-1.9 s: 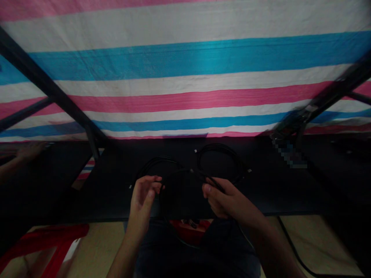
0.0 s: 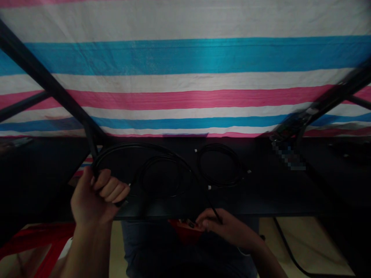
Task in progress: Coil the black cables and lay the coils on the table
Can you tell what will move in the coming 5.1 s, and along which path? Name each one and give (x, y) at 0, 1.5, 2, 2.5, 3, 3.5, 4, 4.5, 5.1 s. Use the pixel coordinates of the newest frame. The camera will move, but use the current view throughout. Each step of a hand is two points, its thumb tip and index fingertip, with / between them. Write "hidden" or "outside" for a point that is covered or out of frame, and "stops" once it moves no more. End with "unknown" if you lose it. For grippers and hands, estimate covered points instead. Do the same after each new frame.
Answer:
black cable: (154, 170) (121, 256) (144, 228) (167, 211) (218, 175) (221, 162) stops
black cable: (161, 176) (161, 176) (161, 176) (161, 176) (161, 176) (161, 176) (161, 176) (165, 178) (164, 190)
left hand: (89, 168)/(92, 193) (154, 239)/(153, 231) (118, 234)/(116, 235) unknown

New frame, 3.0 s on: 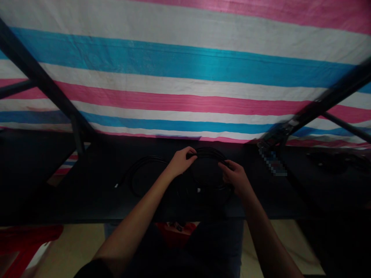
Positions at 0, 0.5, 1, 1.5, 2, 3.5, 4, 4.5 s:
black cable: (208, 178) (212, 166) stops
black cable: (150, 178) (150, 178) (150, 178) (155, 180) (154, 190) hidden hidden (140, 244)
left hand: (196, 158)/(197, 154) (194, 171)/(194, 165) (206, 177)/(205, 168) (160, 169)/(158, 162) (158, 167)/(159, 165) unknown
right hand: (218, 164)/(219, 167) (227, 154)/(225, 151) (225, 160)/(225, 154) (210, 171)/(207, 168) (179, 174)/(177, 171) (204, 269)/(204, 273) unknown

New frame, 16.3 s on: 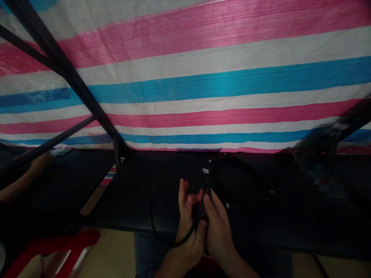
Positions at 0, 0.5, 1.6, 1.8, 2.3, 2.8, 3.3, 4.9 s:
black cable: (180, 201) (197, 203) (204, 196) (206, 196) (206, 210) (197, 196) (193, 189) (168, 223)
left hand: (201, 222)/(194, 195) (192, 219)/(200, 219) (179, 172)/(178, 175) (181, 175)/(180, 169) (193, 192)/(194, 197) (168, 161)/(163, 182) (159, 165)/(161, 184) (156, 235)/(157, 227)
right hand: (203, 194)/(198, 189) (202, 179)/(202, 191) (239, 170)/(237, 182) (238, 173)/(232, 179) (214, 188)/(211, 193) (218, 195)/(218, 201) (228, 198)/(220, 202) (128, 221)/(154, 187)

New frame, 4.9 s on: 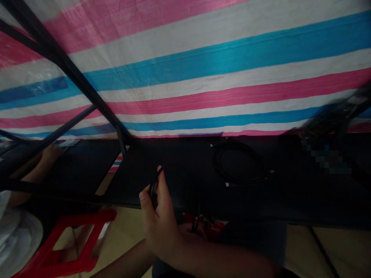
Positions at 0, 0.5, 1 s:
black cable: (171, 197) (169, 234) hidden
left hand: (161, 207)/(162, 201) (159, 231)/(170, 211) unknown
right hand: (133, 194)/(156, 167) (195, 206)/(197, 183) (210, 215)/(210, 180)

